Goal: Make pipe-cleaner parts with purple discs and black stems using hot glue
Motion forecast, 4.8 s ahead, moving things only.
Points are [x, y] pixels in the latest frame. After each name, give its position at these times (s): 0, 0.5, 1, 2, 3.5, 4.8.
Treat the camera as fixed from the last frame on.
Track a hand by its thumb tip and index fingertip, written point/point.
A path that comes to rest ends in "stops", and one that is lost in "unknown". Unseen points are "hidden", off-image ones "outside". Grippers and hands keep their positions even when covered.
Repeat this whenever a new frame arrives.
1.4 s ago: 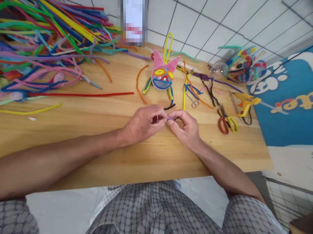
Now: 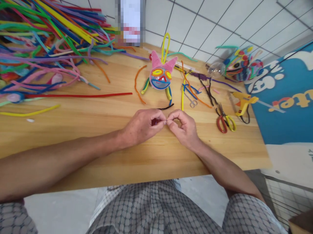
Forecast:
left hand: [162, 122]/[163, 125] [164, 121]/[163, 124] [163, 121]/[162, 124] [167, 118]/[163, 120] [166, 119]/[165, 123] [160, 107]/[154, 106]
right hand: [168, 120]/[169, 123] [168, 121]/[168, 122] [167, 120]/[167, 122] [167, 117]/[169, 119] [167, 124]/[169, 124] [164, 119]/[159, 118]

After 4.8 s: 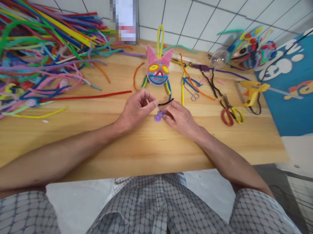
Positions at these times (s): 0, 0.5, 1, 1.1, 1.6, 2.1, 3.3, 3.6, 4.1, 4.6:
purple coiled pipe-cleaner disc: [161, 114] [162, 114] [164, 117] [164, 117] [164, 114] [162, 119] [173, 99] [165, 93] [161, 95] [161, 94]
left hand: [158, 103]/[153, 102] [150, 96]/[147, 101] [153, 122]/[155, 114] [153, 123]/[155, 114] [153, 125]/[154, 115] [155, 121]/[153, 117] [173, 100]/[166, 103] [167, 91]/[162, 98] [165, 95]/[161, 101] [164, 95]/[162, 101]
right hand: [164, 115]/[160, 113] [164, 114]/[158, 111] [175, 104]/[171, 105] [171, 112]/[167, 109] [161, 120]/[160, 118] [163, 120]/[159, 119] [174, 100]/[174, 98] [169, 93]/[169, 89] [165, 94]/[163, 94] [164, 92]/[165, 92]

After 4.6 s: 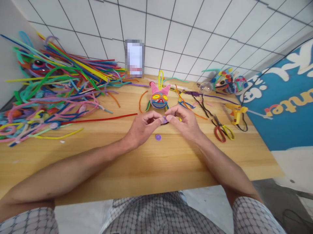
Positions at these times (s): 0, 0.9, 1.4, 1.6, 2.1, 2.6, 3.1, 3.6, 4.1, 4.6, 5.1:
purple coiled pipe-cleaner disc: [164, 120] [163, 118] [163, 119] [162, 119] [165, 123] [166, 124] [165, 125] [166, 129] stops
yellow hot glue gun: [238, 112] [238, 112] [238, 112] [238, 112] [238, 112] [238, 112] [238, 112] [238, 112] [238, 112] [237, 106] [219, 110]
left hand: [166, 120]/[164, 123] [164, 118]/[163, 122] [164, 118]/[163, 121] [164, 118]/[163, 121] [164, 121]/[162, 124] [166, 122]/[165, 124] [167, 125]/[167, 128] [167, 129]/[166, 134] [165, 127]/[163, 131] [167, 127]/[165, 131] [167, 128]/[168, 131]
right hand: [166, 117]/[166, 117] [163, 117]/[165, 113] [163, 117]/[165, 112] [162, 117]/[165, 113] [182, 120]/[182, 118] [191, 124]/[191, 124] [166, 125]/[166, 129] [167, 130]/[169, 133] [220, 116]/[224, 116] [232, 111]/[234, 109] unknown

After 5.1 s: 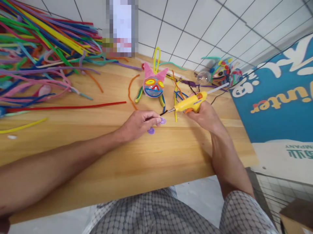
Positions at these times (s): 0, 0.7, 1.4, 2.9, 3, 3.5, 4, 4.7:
yellow hot glue gun: [216, 102] [183, 108] stops

